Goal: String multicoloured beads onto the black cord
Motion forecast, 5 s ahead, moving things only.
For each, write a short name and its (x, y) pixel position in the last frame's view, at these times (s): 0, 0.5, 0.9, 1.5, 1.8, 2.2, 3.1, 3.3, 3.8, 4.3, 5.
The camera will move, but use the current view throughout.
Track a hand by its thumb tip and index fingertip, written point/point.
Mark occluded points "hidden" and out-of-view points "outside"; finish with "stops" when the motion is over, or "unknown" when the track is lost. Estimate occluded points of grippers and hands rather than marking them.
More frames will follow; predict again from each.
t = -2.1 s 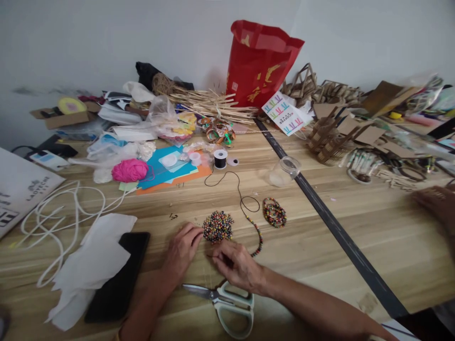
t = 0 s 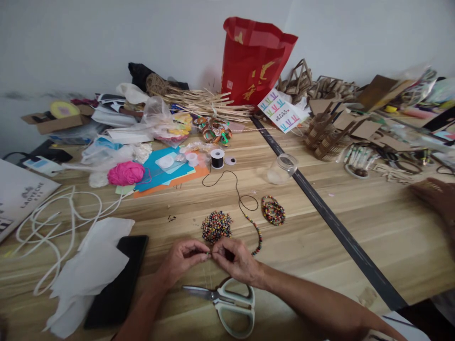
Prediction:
black cord strung with multicoloured beads: (257, 229) (257, 229) (258, 232) (256, 251) (256, 253) (253, 248) (249, 226) (241, 241) (241, 238) (243, 236) (241, 258)
left hand: (208, 258)/(209, 254) (209, 258)/(207, 255) (208, 259)/(205, 259) (207, 262)/(204, 266) (206, 262)/(203, 266) (202, 261)/(199, 264) (241, 236)/(240, 228) (252, 228)/(252, 225) (255, 228)/(248, 232) (241, 221)/(236, 224) (235, 231)/(235, 237)
right hand: (215, 255)/(214, 260) (213, 256)/(214, 261) (214, 257)/(214, 262) (240, 215)/(239, 215) (245, 212)/(247, 214) (247, 214)/(249, 217) (260, 202)/(257, 201) (257, 208)/(253, 207) (253, 225)/(249, 223) (251, 253)/(246, 248) (244, 236)/(237, 230)

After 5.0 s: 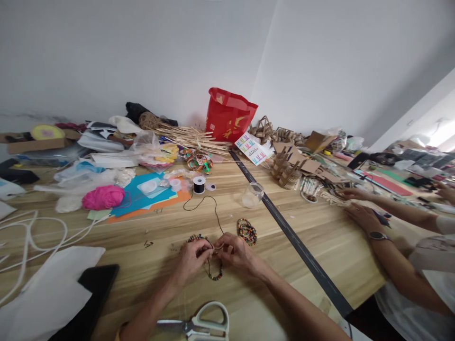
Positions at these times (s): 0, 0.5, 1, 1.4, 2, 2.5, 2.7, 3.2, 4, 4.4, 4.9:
black cord strung with multicoloured beads: (217, 277) (218, 274) (216, 268) (217, 270) (212, 273) (206, 276) (211, 272) (200, 280) (200, 275) (205, 271) (212, 256)
left hand: (213, 250)/(213, 256) (215, 248)/(216, 251) (211, 242)/(214, 242) (218, 258)/(217, 261) (211, 258)/(208, 263) (215, 266)/(210, 271) (218, 271)/(211, 274) (209, 259)/(204, 265) (203, 252)/(199, 258) (193, 246)/(190, 249) (170, 235)/(167, 235)
right hand: (220, 255)/(215, 250) (213, 259)/(213, 257) (214, 260)/(219, 261) (217, 257)/(221, 259) (213, 259)/(215, 271) (220, 250)/(221, 256) (237, 232)/(237, 238) (219, 250)/(215, 246) (218, 264)/(214, 267) (223, 268)/(217, 270) (225, 260)/(225, 261)

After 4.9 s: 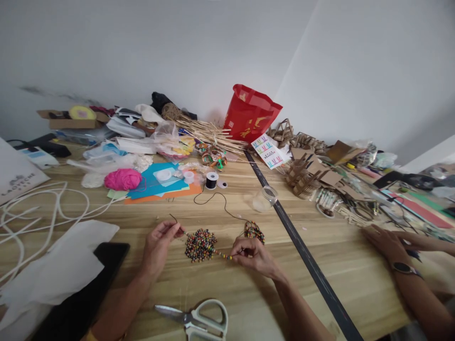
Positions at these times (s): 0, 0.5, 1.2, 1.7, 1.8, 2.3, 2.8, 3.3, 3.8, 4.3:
black cord strung with multicoloured beads: (219, 254) (219, 256) (215, 271) (209, 282) (210, 281) (210, 284) (211, 284) (199, 284) stops
left hand: (181, 225)/(177, 225) (179, 224)/(175, 227) (222, 270)/(216, 272) (219, 269)/(213, 270) (219, 269)/(213, 270) (219, 265)/(213, 267) (220, 267)/(214, 269) (218, 268)/(213, 270) stops
right hand: (232, 260)/(232, 262) (229, 261)/(229, 264) (221, 270)/(220, 275) (224, 260)/(221, 256) (224, 261)/(219, 252) (219, 266)/(216, 269) (220, 267)/(219, 270) (218, 268)/(218, 269) (221, 266)/(220, 268) (218, 273)/(217, 271)

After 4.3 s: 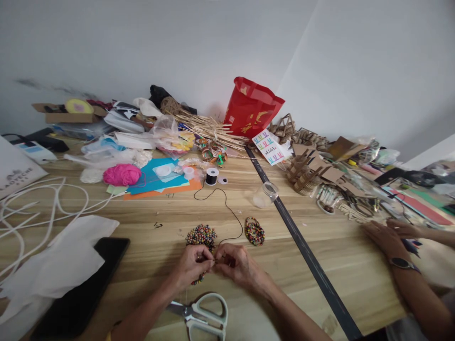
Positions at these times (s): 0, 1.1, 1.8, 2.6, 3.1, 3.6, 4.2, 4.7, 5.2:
black cord strung with multicoloured beads: (200, 278) (201, 278) (206, 279) (215, 271) (215, 274) (219, 277) (214, 276) (208, 278) (209, 276)
left hand: (216, 262)/(212, 264) (217, 263)/(214, 265) (222, 264)/(214, 267) (216, 254)/(217, 262) (220, 269)/(220, 264) (220, 267)/(220, 266) (220, 266)/(222, 268) (224, 266)/(224, 272) (224, 270)/(217, 273)
right hand: (218, 268)/(217, 266) (218, 264)/(215, 268) (219, 263)/(219, 266) (225, 248)/(227, 251) (225, 250)/(226, 252) (224, 255)/(225, 257) (221, 257)/(222, 259) (221, 250)/(223, 253) (221, 252)/(221, 254)

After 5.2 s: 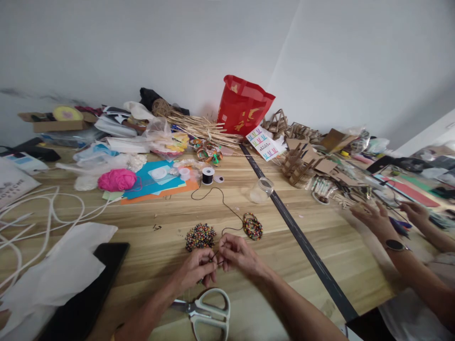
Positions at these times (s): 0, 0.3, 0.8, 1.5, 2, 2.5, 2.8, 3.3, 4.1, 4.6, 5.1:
black cord strung with multicoloured beads: (209, 272) (208, 272) (202, 274) (202, 272) (205, 271) (209, 261) (207, 264) (207, 274) (204, 273) (204, 270) (201, 273)
left hand: (223, 265)/(217, 269) (221, 265)/(216, 268) (220, 258)/(217, 268) (217, 252)/(213, 261) (217, 251)/(213, 261) (206, 241)/(208, 249) (199, 235)/(202, 242) (217, 254)/(216, 265) (219, 258)/(215, 274) (217, 260)/(214, 272) (218, 257)/(208, 272)
right hand: (219, 248)/(220, 251) (218, 249)/(220, 252) (217, 247)/(221, 250) (215, 258)/(216, 259) (216, 258)/(215, 260) (224, 257)/(220, 257) (224, 261)/(221, 261) (219, 267)/(219, 267) (220, 260)/(222, 259) (234, 238)/(234, 234) (215, 263)/(212, 262)

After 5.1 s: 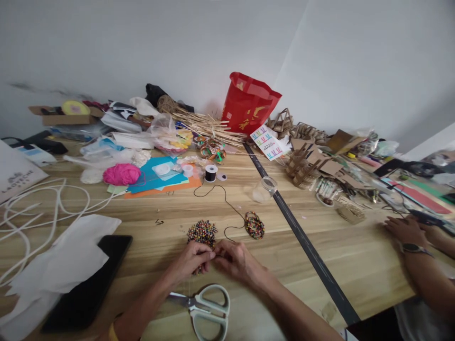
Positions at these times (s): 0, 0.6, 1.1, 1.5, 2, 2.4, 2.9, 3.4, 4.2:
left hand: (219, 253)/(209, 268) (217, 256)/(212, 270) (224, 255)/(217, 266) (213, 266)/(214, 262) (209, 262)/(214, 263) (211, 262)/(212, 267) (216, 259)/(214, 266) (215, 260)/(212, 270) (204, 244)/(206, 248)
right hand: (216, 259)/(214, 259) (217, 258)/(214, 256) (219, 252)/(216, 257) (217, 253)/(217, 255) (214, 249)/(217, 252) (213, 253)/(216, 257) (212, 256)/(214, 261) (212, 257)/(215, 255) (220, 255)/(218, 256)

